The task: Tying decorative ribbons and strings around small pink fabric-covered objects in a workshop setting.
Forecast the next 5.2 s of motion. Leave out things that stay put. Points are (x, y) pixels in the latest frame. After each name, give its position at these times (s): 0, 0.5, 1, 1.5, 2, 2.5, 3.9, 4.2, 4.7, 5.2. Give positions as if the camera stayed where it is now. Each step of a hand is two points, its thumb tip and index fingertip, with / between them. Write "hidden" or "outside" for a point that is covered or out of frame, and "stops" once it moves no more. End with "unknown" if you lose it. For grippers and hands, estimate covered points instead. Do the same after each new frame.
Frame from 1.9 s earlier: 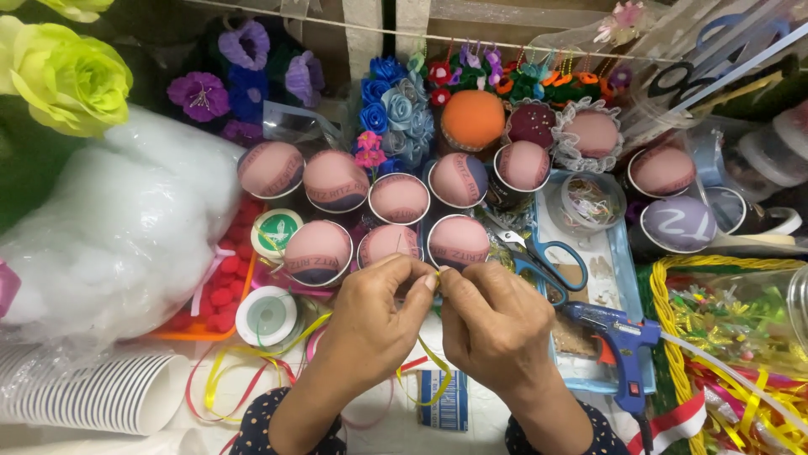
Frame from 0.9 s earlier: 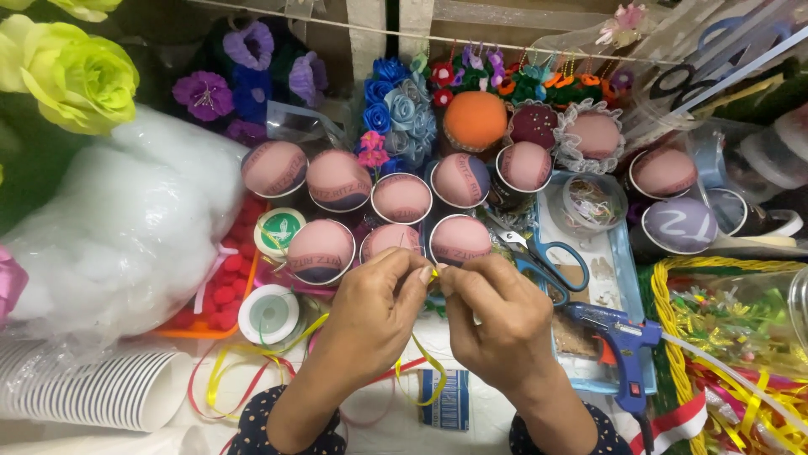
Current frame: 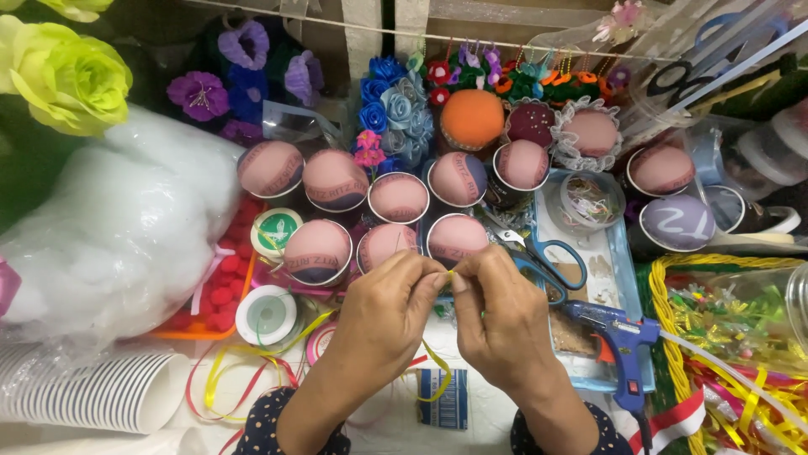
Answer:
thin yellow ribbon: (449, 274) (452, 273) (447, 272) (439, 264) (447, 275) (445, 285) (451, 316) (451, 310) (454, 303) (452, 298)
left hand: (440, 275)/(442, 282) (444, 283)/(447, 286) (439, 280)/(441, 280) (435, 272)/(437, 272) (436, 275)/(441, 282) (436, 278)/(439, 296) (443, 305)/(447, 324) (444, 302)/(448, 325) (449, 302)/(449, 308) (449, 299)/(446, 303)
right hand: (462, 275)/(462, 285) (466, 273)/(467, 277) (461, 275)/(458, 282) (459, 284)/(448, 263) (464, 305)/(449, 277) (474, 299)/(473, 308) (474, 313)/(460, 286) (469, 318)/(454, 297) (477, 308)/(459, 297) (473, 305)/(460, 293)

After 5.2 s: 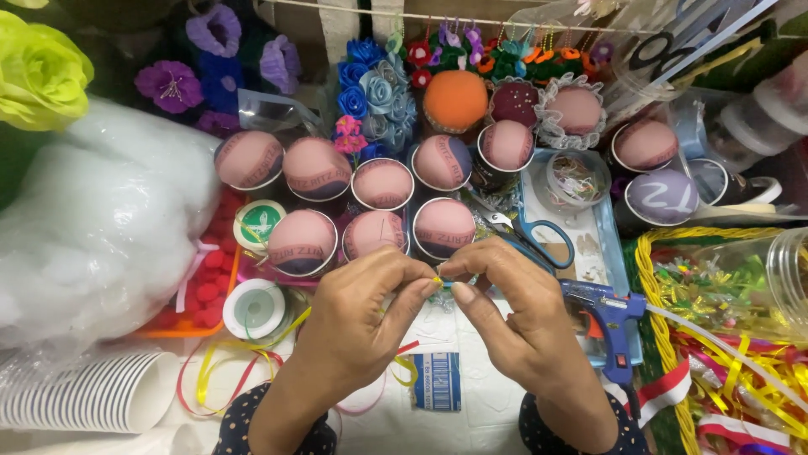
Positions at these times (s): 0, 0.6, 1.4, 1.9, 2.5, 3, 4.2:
thin yellow ribbon: (437, 281) (449, 287) (444, 280) (445, 279) (440, 274) (424, 276) (394, 327)
left hand: (434, 282)/(432, 286) (451, 290)/(442, 291) (442, 282)/(436, 287) (441, 281)/(434, 289) (436, 276)/(428, 288) (417, 277)/(414, 286) (388, 323)/(399, 329)
right hand: (458, 286)/(445, 276) (457, 281)/(462, 295) (454, 285)/(452, 280) (458, 284)/(459, 288) (453, 279)/(450, 283) (442, 327)/(438, 306) (509, 334)/(495, 326)

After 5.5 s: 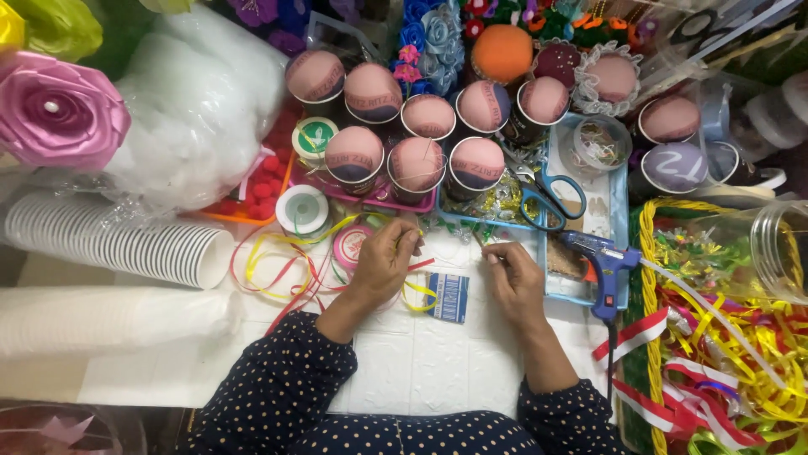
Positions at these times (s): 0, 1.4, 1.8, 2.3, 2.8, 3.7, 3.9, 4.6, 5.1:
thin yellow ribbon: (418, 236) (406, 228) (402, 226) (428, 246) (425, 247) (411, 236) (407, 234) (369, 201) (301, 160)
sewing needle with thread: hidden hidden hidden (472, 286) (486, 294) (497, 278) (508, 266) (481, 263) (584, 262)
left hand: (415, 232)/(420, 240) (398, 226)/(406, 237) (394, 225)/(402, 234) (423, 242)/(431, 253) (420, 246)/(424, 258) (409, 232)/(411, 244) (405, 228)/(409, 241) (364, 197)/(370, 211) (297, 160)/(300, 166)
right hand: (493, 255)/(485, 253) (447, 267)/(453, 268) (456, 263)/(458, 267) (475, 277)/(473, 291) (485, 287)/(484, 297) (501, 277)/(499, 284) (508, 272)/(509, 278) (490, 266)/(474, 281) (610, 271)/(596, 279)

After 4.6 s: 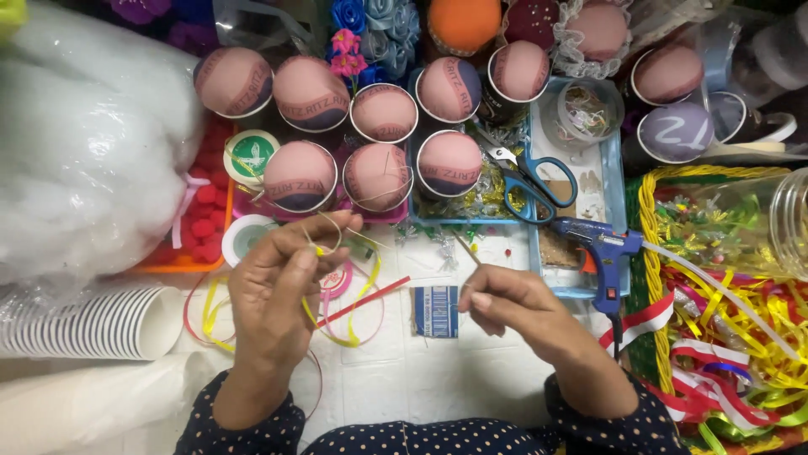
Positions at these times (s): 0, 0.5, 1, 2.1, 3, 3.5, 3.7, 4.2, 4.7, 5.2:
thin yellow ribbon: (317, 253) (217, 218) (425, 264) (427, 224) (442, 233) (434, 232) (429, 227) (437, 227) (441, 221) (430, 188)
sewing needle with thread: (465, 291) (582, 267) (590, 180) (596, 145) (445, 223) (459, 216) (473, 211) (450, 201) (456, 204) (461, 208)
left hand: (309, 250)/(320, 263) (211, 219)/(217, 227) (418, 259)/(419, 278) (425, 215)/(431, 234) (437, 225)/(437, 241) (428, 225)/(427, 239) (420, 220)/(423, 235) (431, 220)/(430, 234) (435, 217)/(437, 227) (423, 182)/(437, 198)
right hand: (475, 296)/(459, 311) (613, 277)/(597, 286) (616, 190)/(621, 198) (614, 151)/(602, 147) (451, 218)/(449, 218) (484, 210)/(482, 229) (500, 207)/(495, 224) (475, 214)/(456, 196) (456, 209)/(455, 222) (493, 208)/(485, 224)

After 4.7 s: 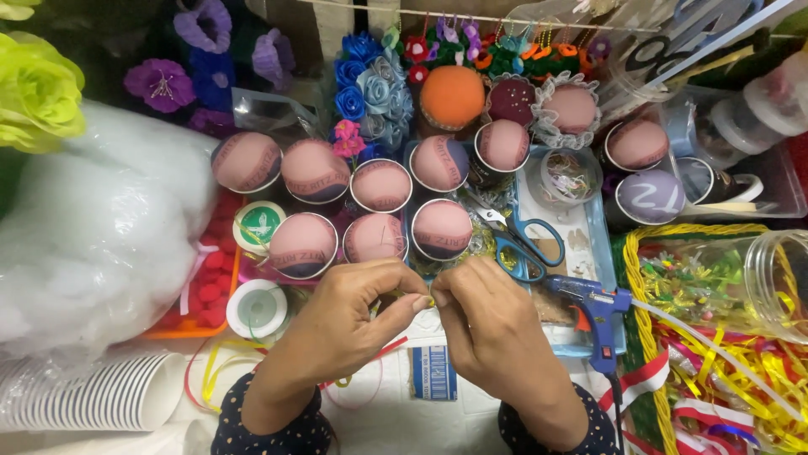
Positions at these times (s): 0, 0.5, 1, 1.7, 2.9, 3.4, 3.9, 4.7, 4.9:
thin yellow ribbon: (431, 301) (420, 268) (424, 267) (434, 268) (430, 248) (421, 242) (413, 246) (423, 257) (425, 256)
sewing needle with thread: (442, 288) (448, 290) (439, 275) (433, 262) (419, 239) (417, 235) (426, 270) (436, 276) (437, 274)
left hand: (424, 297)/(427, 305) (413, 264)/(427, 276) (417, 263)/(430, 276) (428, 267)/(445, 275) (422, 253)/(433, 257) (415, 247)/(430, 247) (406, 246)/(428, 246) (421, 258)/(438, 259) (421, 257)/(439, 257)
right hand: (444, 289)/(443, 301) (476, 291)/(470, 305) (461, 280)/(453, 284) (459, 274)/(451, 285) (458, 283)/(438, 255) (449, 272)/(430, 249) (459, 275)/(436, 278) (459, 277)/(445, 281) (457, 277)/(444, 279)

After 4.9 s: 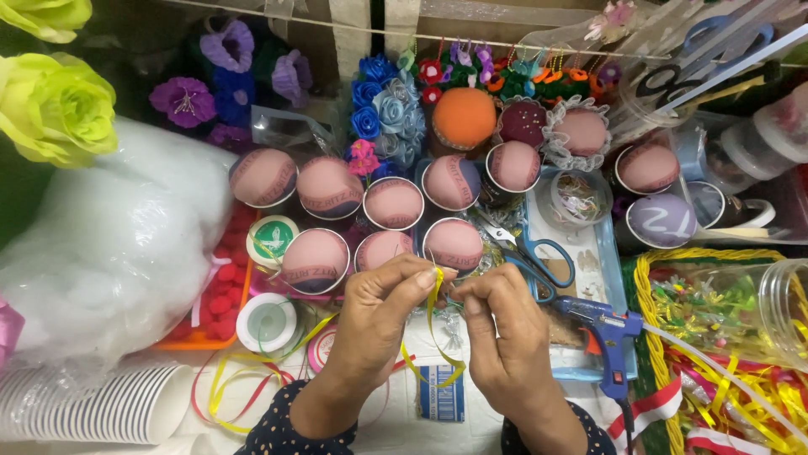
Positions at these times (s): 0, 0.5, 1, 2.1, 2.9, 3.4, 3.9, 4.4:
thin yellow ribbon: (438, 274) (439, 273) (440, 272) (457, 296) (463, 295) (459, 292) (460, 290) (452, 291)
sewing needle with thread: (451, 293) (442, 274) (443, 273) (455, 283) (460, 282) (460, 275) (460, 269) (461, 263)
left hand: (435, 275)/(453, 275) (432, 274)/(453, 276) (433, 274)/(453, 274) (455, 296)/(462, 307) (455, 301)/(467, 296) (452, 292)/(463, 298) (454, 294)/(463, 296) (448, 292)/(449, 301)
right hand: (471, 296)/(457, 298) (470, 296)/(456, 299) (476, 297)/(461, 303) (472, 300)/(465, 288) (476, 289)/(471, 283) (468, 289)/(466, 286) (472, 286)/(467, 287) (462, 287)/(460, 291)

